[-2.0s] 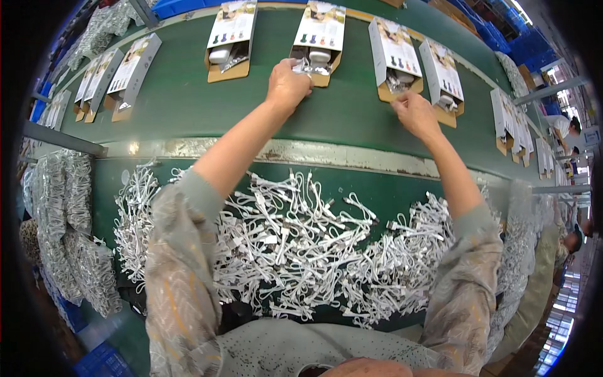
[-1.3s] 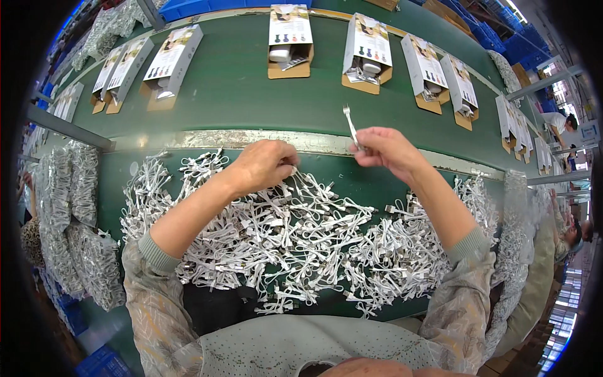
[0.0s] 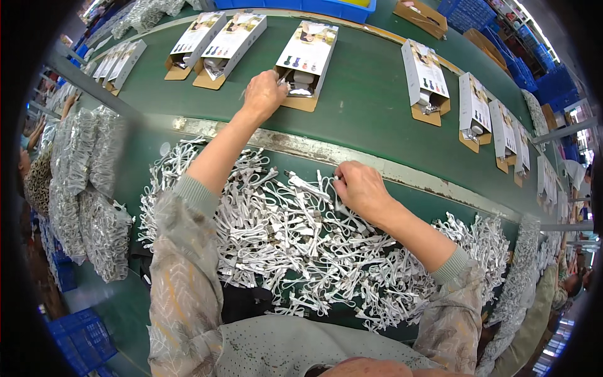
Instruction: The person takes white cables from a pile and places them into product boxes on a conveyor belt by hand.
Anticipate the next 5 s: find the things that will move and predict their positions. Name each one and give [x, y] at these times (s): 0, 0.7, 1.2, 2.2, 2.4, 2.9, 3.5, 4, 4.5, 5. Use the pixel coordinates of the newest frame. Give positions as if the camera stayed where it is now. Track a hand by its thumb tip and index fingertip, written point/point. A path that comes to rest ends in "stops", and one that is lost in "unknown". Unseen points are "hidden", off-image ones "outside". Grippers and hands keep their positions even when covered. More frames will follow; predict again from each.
white cable: [335, 180] [349, 122] [299, 75] [391, 96] [391, 96] [391, 96] hidden hidden hidden hidden
white cable: hidden hidden hidden [319, 96] [333, 77] hidden hidden hidden hidden hidden
white cable: hidden hidden hidden [271, 119] [265, 128] [225, 98] hidden hidden hidden hidden
white cable: hidden hidden hidden hidden hidden hidden hidden [219, 153] [247, 73] [291, 74]
left hand: [281, 88]/[275, 87] [293, 183]/[289, 179] [291, 194]/[290, 186] [267, 131]/[263, 137] [260, 139]/[257, 144] [218, 108]/[217, 114] [245, 134]/[250, 123] [226, 154]/[227, 158] [243, 80]/[246, 81] [265, 153]/[266, 145]
right hand: [338, 180]/[342, 174] [369, 123]/[369, 124] [309, 95]/[307, 90] [323, 102]/[315, 105] [330, 82]/[329, 78] [344, 116]/[345, 138] [329, 143]/[341, 155] stops

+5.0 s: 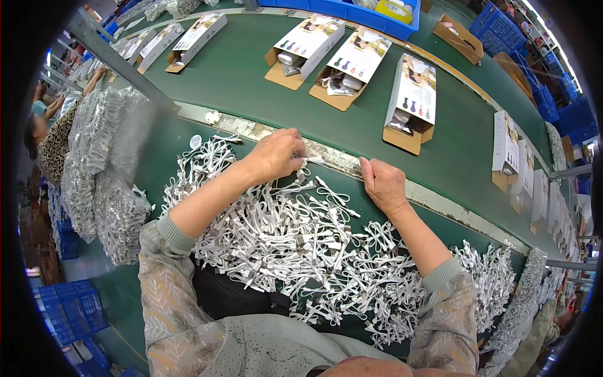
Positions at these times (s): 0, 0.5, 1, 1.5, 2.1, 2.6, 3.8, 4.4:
white cable: [311, 160] [325, 79] hidden hidden hidden hidden hidden hidden
white cable: hidden hidden [299, 152] [239, 86] hidden hidden hidden hidden
white cable: hidden hidden hidden [259, 159] [259, 159] [240, 108] hidden hidden
white cable: hidden hidden hidden hidden hidden hidden [241, 135] [254, 74]
left hand: [299, 162]/[300, 154] [320, 87]/[316, 88] [287, 142]/[305, 135] [232, 91]/[231, 91] [250, 131]/[252, 131] [226, 119]/[224, 121] [237, 137]/[237, 133] [247, 74]/[242, 79]

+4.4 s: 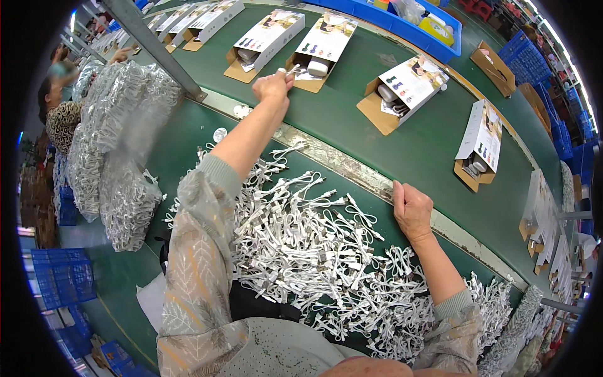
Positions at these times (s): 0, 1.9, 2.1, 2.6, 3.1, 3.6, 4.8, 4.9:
white cable: hidden [287, 99] [294, 89] [314, 59] [360, 81] [360, 81] hidden hidden
white cable: hidden hidden hidden hidden hidden [334, 106] [429, 133] [429, 133]
white cable: hidden hidden hidden hidden hidden hidden [354, 196] [359, 154]
left hand: [283, 70]/[277, 75] [295, 89]/[292, 91] [285, 58]/[283, 60] [315, 58]/[318, 52] [300, 170]/[293, 168] [321, 109]/[316, 110] [336, 189]/[335, 185] [339, 164]/[334, 160]

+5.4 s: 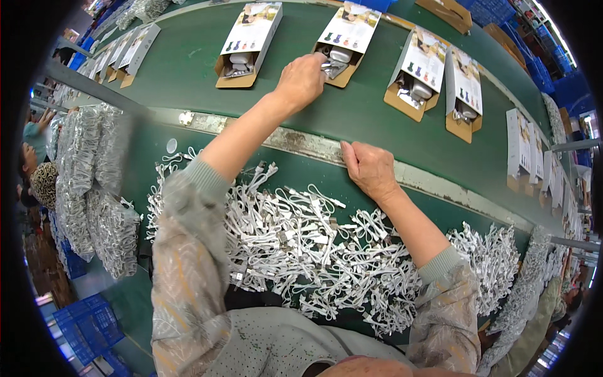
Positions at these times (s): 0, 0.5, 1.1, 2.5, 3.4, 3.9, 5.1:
white cable: hidden [306, 200] [334, 79] hidden hidden hidden hidden
white cable: hidden hidden hidden [223, 88] [268, 63] [315, 65] hidden
white cable: hidden hidden hidden [272, 121] [272, 121] [359, 143] [353, 79]
left hand: [316, 76]/[316, 72] [299, 191]/[298, 187] [331, 80]/[326, 77] [218, 101]/[216, 102] [269, 69]/[264, 71] [320, 68]/[319, 70] [262, 74]/[258, 78]
right hand: [344, 145]/[356, 160] [343, 144]/[354, 157] [341, 144]/[353, 158] [349, 141]/[359, 154] [346, 144]/[358, 158] [368, 152]/[370, 142] [349, 81]/[346, 85]

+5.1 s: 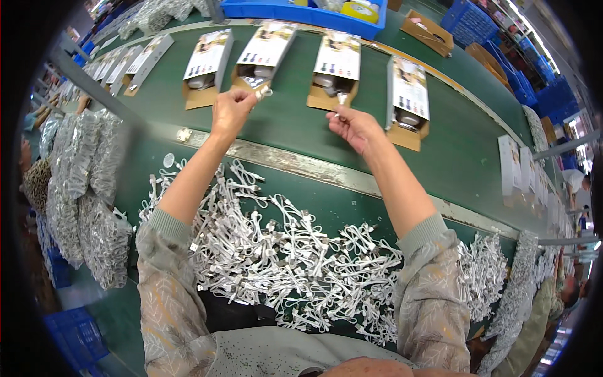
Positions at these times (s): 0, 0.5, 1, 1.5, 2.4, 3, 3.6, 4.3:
white cable: [339, 105] [379, 99] [405, 107] hidden hidden hidden hidden hidden
white cable: [262, 93] [295, 89] [317, 93] [317, 93] hidden hidden hidden hidden
white cable: hidden hidden [294, 206] [315, 104] hidden hidden hidden hidden
white cable: hidden hidden hidden hidden [258, 177] [267, 85] hidden hidden
white cable: hidden hidden hidden hidden [311, 188] [310, 187] [270, 131] hidden
left hand: [256, 98]/[251, 101] [288, 103]/[288, 92] [277, 210]/[275, 203] [310, 117]/[303, 119] [250, 179]/[247, 184] [260, 85]/[259, 81] [261, 144]/[259, 143] [251, 187]/[248, 181]
right hand: [336, 106]/[332, 110] [381, 92]/[377, 97] [413, 103]/[406, 108] [389, 160]/[393, 169] [331, 191]/[330, 188] [328, 193]/[329, 189] [348, 177]/[349, 178] [347, 178]/[357, 187]

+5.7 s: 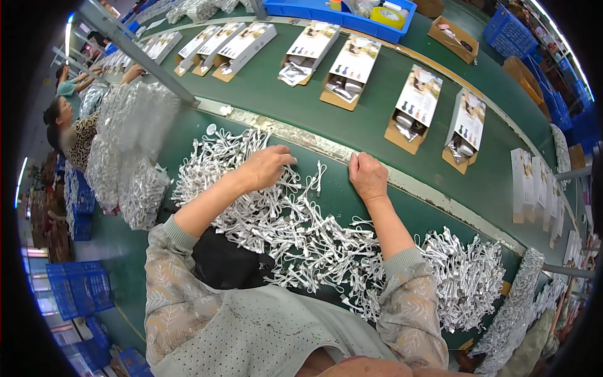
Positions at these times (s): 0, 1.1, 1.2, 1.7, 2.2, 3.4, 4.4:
white cable: [319, 175] [321, 179] [324, 187] [304, 106] hidden hidden hidden
left hand: [277, 167]/[292, 160] [314, 178]/[329, 175] [310, 179]/[321, 175] [293, 116]/[291, 119] [306, 166]/[325, 164] [367, 125]/[367, 122] [311, 198]/[319, 188]

